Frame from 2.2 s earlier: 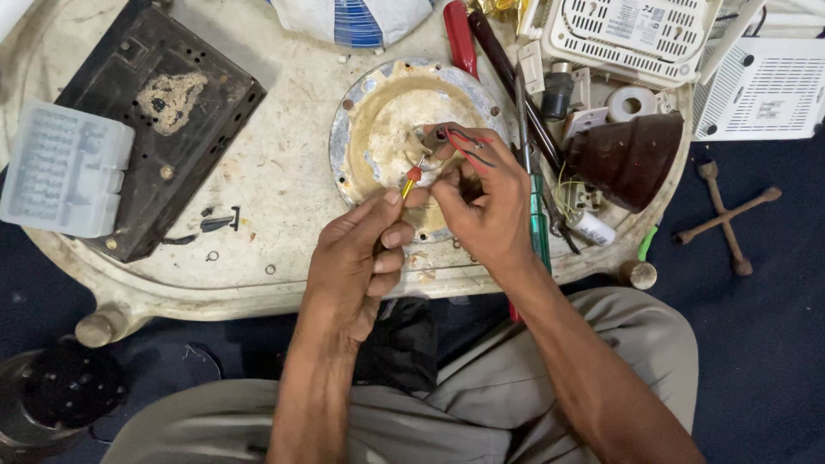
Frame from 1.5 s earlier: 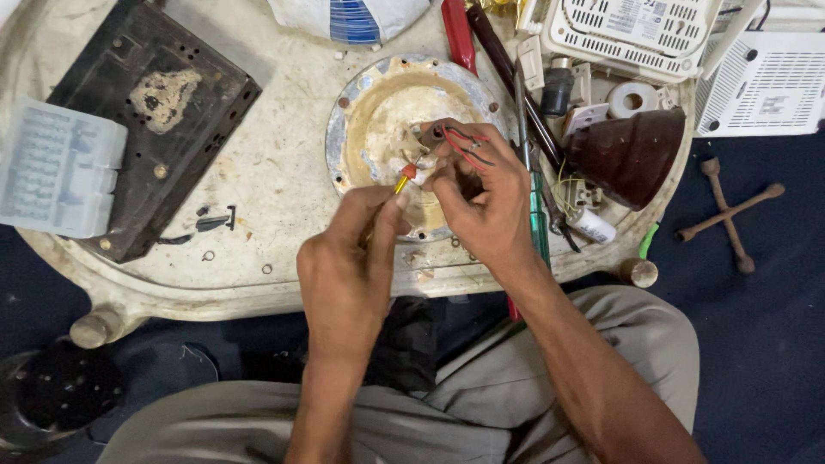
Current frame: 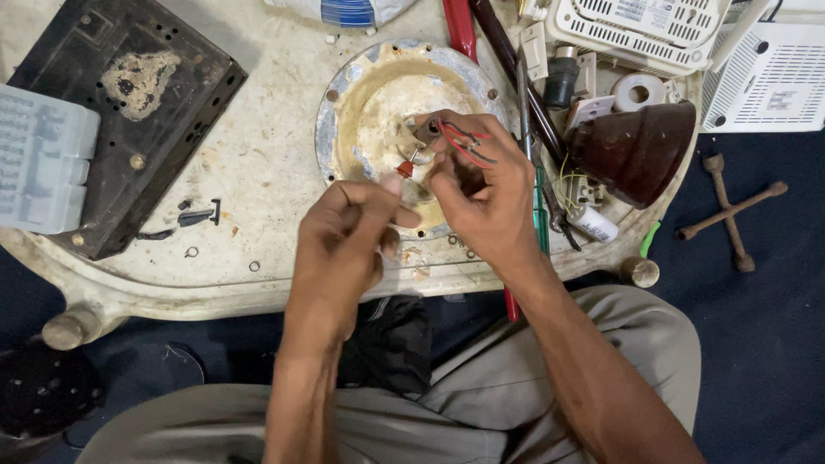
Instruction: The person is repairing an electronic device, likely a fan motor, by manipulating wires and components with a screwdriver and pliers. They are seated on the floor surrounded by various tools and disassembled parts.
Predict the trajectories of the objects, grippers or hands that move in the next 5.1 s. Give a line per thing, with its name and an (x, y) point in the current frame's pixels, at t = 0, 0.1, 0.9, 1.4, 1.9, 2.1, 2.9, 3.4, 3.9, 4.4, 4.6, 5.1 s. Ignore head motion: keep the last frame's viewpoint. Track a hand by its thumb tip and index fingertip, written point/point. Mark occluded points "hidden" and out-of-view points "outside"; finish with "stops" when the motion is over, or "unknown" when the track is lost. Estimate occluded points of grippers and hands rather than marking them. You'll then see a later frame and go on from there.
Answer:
small yellow screwdriver with red collar: (398, 178) (391, 195) (385, 192) (382, 191) (382, 191) (387, 182) (392, 200) (397, 187) (392, 207) (393, 203) (387, 199) (396, 189)
left hand: (388, 189)/(394, 208) (409, 191)/(385, 190) (398, 190)/(377, 199) (395, 189)/(368, 189) (400, 188)/(377, 193) (393, 188)/(377, 197) (384, 181)/(411, 209) (398, 204)/(389, 205) (381, 188)/(391, 204) (418, 201)/(406, 197) (395, 206)/(391, 192) (398, 198)/(392, 191)
right hand: (442, 162)/(433, 122) (439, 160)/(432, 127) (433, 157)/(431, 114) (430, 157)/(430, 115) (433, 158)/(431, 129) (433, 157)/(433, 128) (433, 161)/(429, 121) (437, 161)/(436, 141) (437, 163)/(433, 137) (434, 166)/(430, 126) (438, 166)/(434, 127) (435, 162)/(441, 147)

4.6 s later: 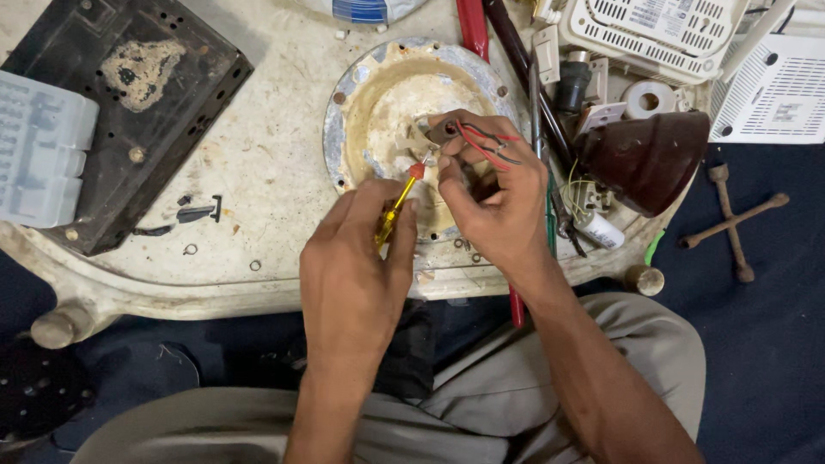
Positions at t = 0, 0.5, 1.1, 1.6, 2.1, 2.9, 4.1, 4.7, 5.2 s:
small yellow screwdriver with red collar: (398, 202) (408, 191) (396, 205) (401, 204) (414, 185) (414, 185) (398, 141) (394, 147) (396, 139)
left hand: (407, 209)/(403, 195) (410, 201)/(403, 194) (407, 208)/(396, 182) (410, 207)/(400, 184) (408, 192)/(414, 192) (416, 192)/(423, 195) (424, 142)/(413, 128) (425, 145)/(416, 141) (429, 144)/(419, 147)
right hand: (449, 168)/(447, 128) (447, 165)/(454, 149) (443, 158)/(445, 139) (444, 163)/(448, 145) (441, 162)/(451, 139) (441, 154)/(451, 142) (446, 150)/(447, 115) (448, 150)/(449, 114) (445, 159)/(451, 113)

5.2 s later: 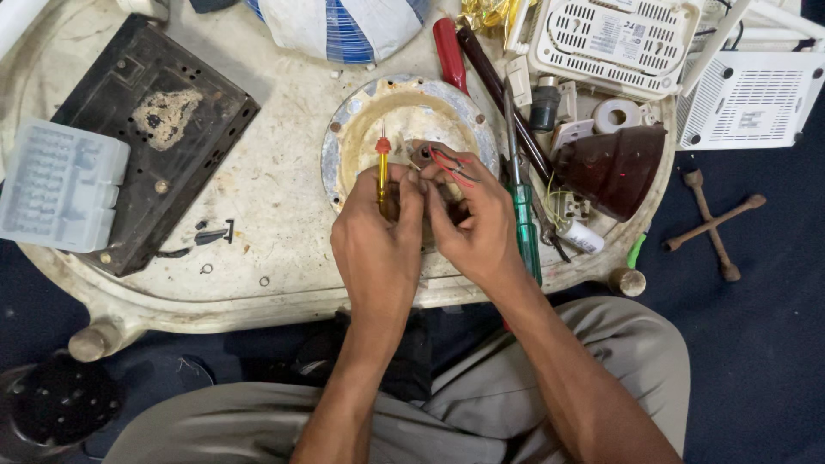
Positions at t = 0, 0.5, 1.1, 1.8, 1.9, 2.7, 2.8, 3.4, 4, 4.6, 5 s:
small yellow screwdriver with red collar: (383, 177) (373, 178) (378, 178) (377, 188) (372, 194) (382, 183) (383, 184) (379, 172) (396, 159) (340, 160) (384, 191)
left hand: (411, 179)/(404, 183) (407, 175)/(417, 182) (408, 170)/(423, 181) (402, 173)/(425, 178) (404, 171)/(420, 177) (411, 167)/(421, 173) (411, 165)/(423, 177) (401, 159)/(405, 169) (408, 177)/(397, 145) (375, 168)/(345, 141) (406, 192)/(392, 170)
right hand: (429, 191)/(430, 153) (430, 186)/(428, 151) (436, 198)/(433, 150) (439, 211)/(441, 167) (439, 210)/(442, 164) (443, 189)/(441, 146) (443, 185)/(437, 146) (441, 183)/(434, 146) (429, 179)/(427, 146) (430, 179)/(432, 146) (442, 178)/(447, 139)

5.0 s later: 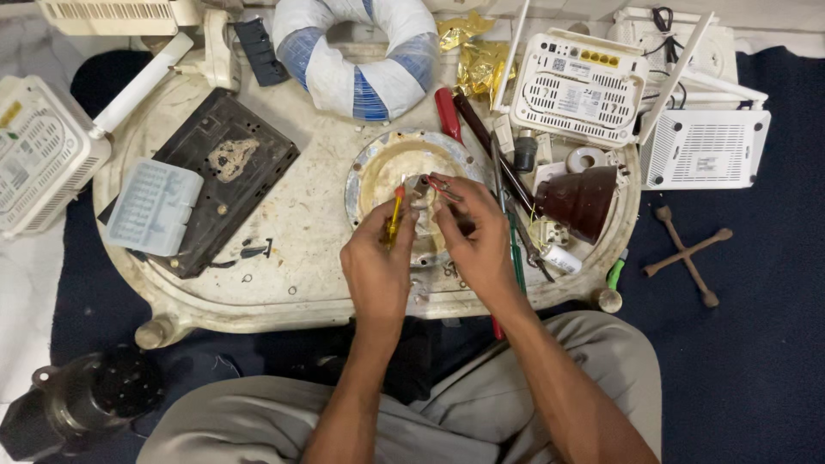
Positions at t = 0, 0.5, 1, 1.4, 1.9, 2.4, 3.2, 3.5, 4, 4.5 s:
small yellow screwdriver with red collar: (394, 215) (408, 198) (394, 201) (406, 195) (406, 196) (408, 191) (406, 192) (382, 204) (400, 238) (395, 240)
left hand: (410, 216)/(401, 201) (419, 206)/(404, 192) (414, 205)/(407, 205) (420, 205)/(403, 194) (416, 203)/(404, 190) (417, 199)/(405, 191) (415, 201)/(403, 194) (408, 212)/(395, 207) (393, 261)/(394, 231) (394, 252)/(389, 228)
right hand: (439, 207)/(442, 180) (437, 209)/(437, 181) (435, 210)/(433, 178) (435, 210)/(435, 179) (435, 212)/(438, 177) (435, 215)/(437, 179) (433, 216)/(436, 184) (433, 217)/(436, 186) (427, 213)/(413, 209) (411, 224)/(403, 210)

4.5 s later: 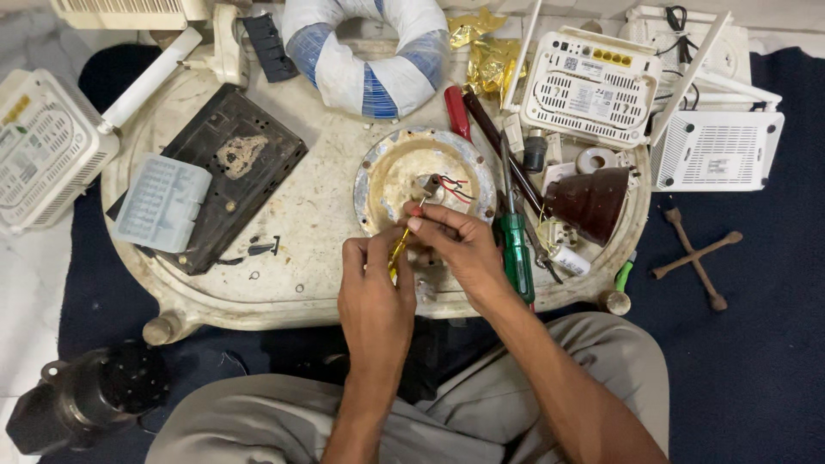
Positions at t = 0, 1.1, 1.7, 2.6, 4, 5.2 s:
left hand: (401, 253)/(396, 229) (409, 260)/(395, 232) (403, 251)/(394, 242) (397, 237)/(396, 255) (407, 261)/(397, 254) (384, 240)/(394, 258)
right hand: (417, 225)/(409, 211) (421, 218)/(422, 209) (419, 225)/(438, 185) stops

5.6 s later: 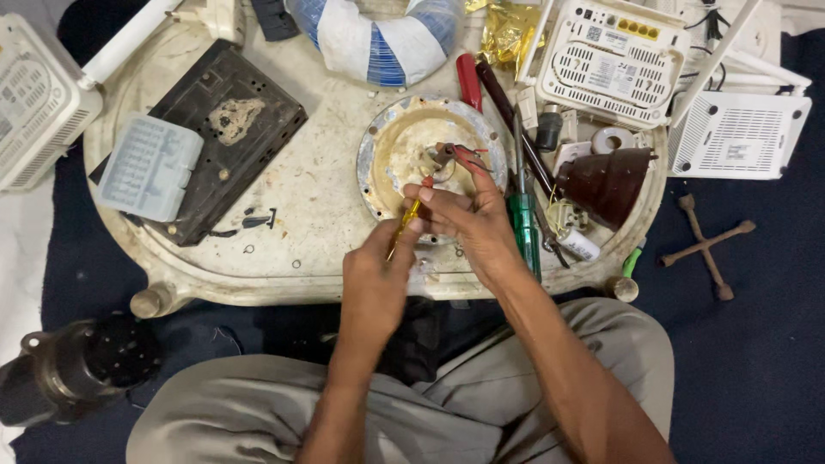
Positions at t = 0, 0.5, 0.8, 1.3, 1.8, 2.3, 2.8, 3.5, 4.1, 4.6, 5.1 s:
small yellow screwdriver with red collar: (409, 217) (417, 212) (412, 222) (410, 217) (419, 211) (409, 209) (414, 212) (421, 208) stops
left hand: (415, 224)/(412, 225) (419, 228)/(404, 229) (397, 207)/(419, 235) (403, 212)/(420, 238) (407, 213)/(416, 236) (412, 220)/(404, 217) (417, 224)/(402, 218) (423, 222)/(411, 214) (415, 213)/(425, 228) stops

